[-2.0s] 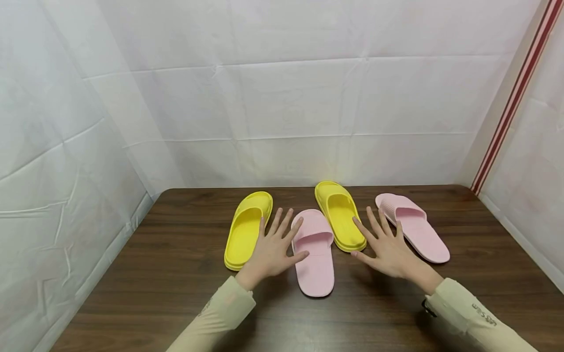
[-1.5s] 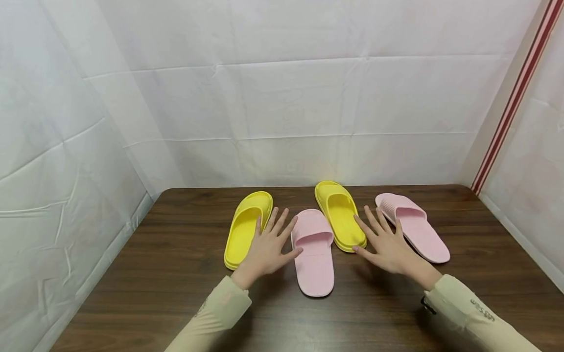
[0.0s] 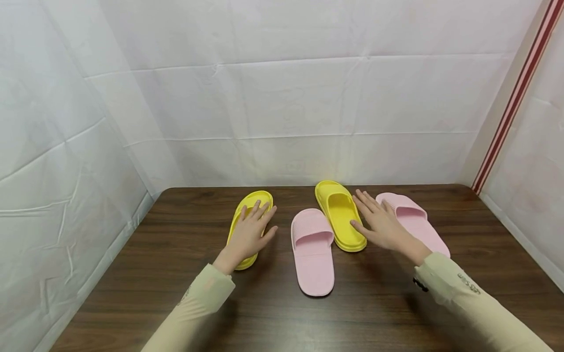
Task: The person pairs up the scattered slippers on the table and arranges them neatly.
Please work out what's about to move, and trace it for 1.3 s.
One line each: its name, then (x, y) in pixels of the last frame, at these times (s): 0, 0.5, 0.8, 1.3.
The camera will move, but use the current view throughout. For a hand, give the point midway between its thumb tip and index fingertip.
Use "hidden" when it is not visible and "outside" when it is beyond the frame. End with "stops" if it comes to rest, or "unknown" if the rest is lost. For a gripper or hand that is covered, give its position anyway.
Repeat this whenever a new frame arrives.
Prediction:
left hand: (272, 215) (267, 209) (263, 206) (262, 205)
right hand: (344, 208) (344, 201) (342, 198) (336, 197)

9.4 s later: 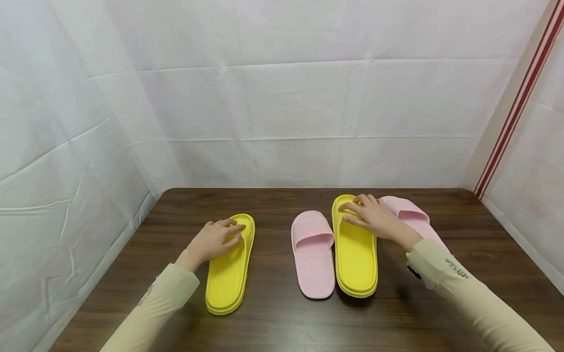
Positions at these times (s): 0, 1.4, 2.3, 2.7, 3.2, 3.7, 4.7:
yellow slipper: (354, 243) (295, 245) (270, 258) (270, 262) stops
left hand: (240, 229) (231, 226) (231, 228) (231, 229) (231, 229) (224, 242) (223, 287)
right hand: (333, 214) (278, 216) (254, 230) (253, 231) (255, 231) (255, 251) (252, 290)

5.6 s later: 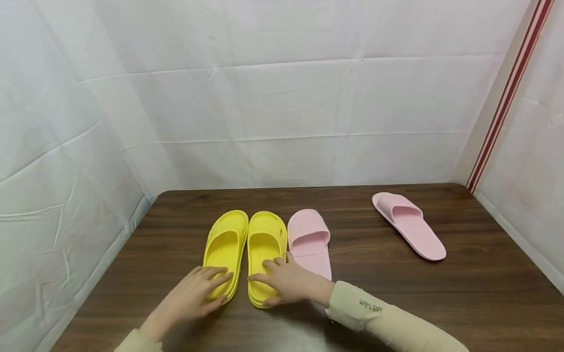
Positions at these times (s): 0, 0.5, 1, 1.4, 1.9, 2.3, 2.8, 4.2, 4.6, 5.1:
yellow slipper: (224, 254) (229, 246) (229, 242) stops
yellow slipper: (267, 256) (269, 247) (269, 241) stops
left hand: (228, 279) (231, 269) (233, 265) (233, 264) (233, 264) (246, 257) (281, 266) (322, 268) (317, 271) (315, 275)
right hand: (251, 286) (253, 276) (254, 267) (261, 266) (290, 271) (312, 270) (338, 268) (401, 235) stops

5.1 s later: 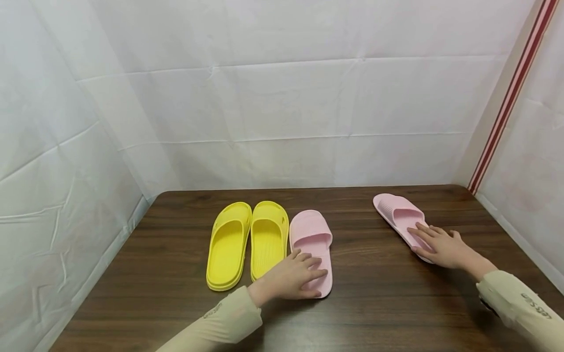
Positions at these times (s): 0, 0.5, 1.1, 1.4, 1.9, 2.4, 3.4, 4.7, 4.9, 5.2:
pink slipper: (411, 227) (410, 227) (406, 232) (401, 235) (396, 241) (390, 246) (382, 250) (359, 245) (356, 244) (353, 242)
right hand: (398, 236) (397, 237) (393, 244) (390, 250) (384, 260) (382, 266) (375, 274) (349, 267) (347, 266) (344, 265)

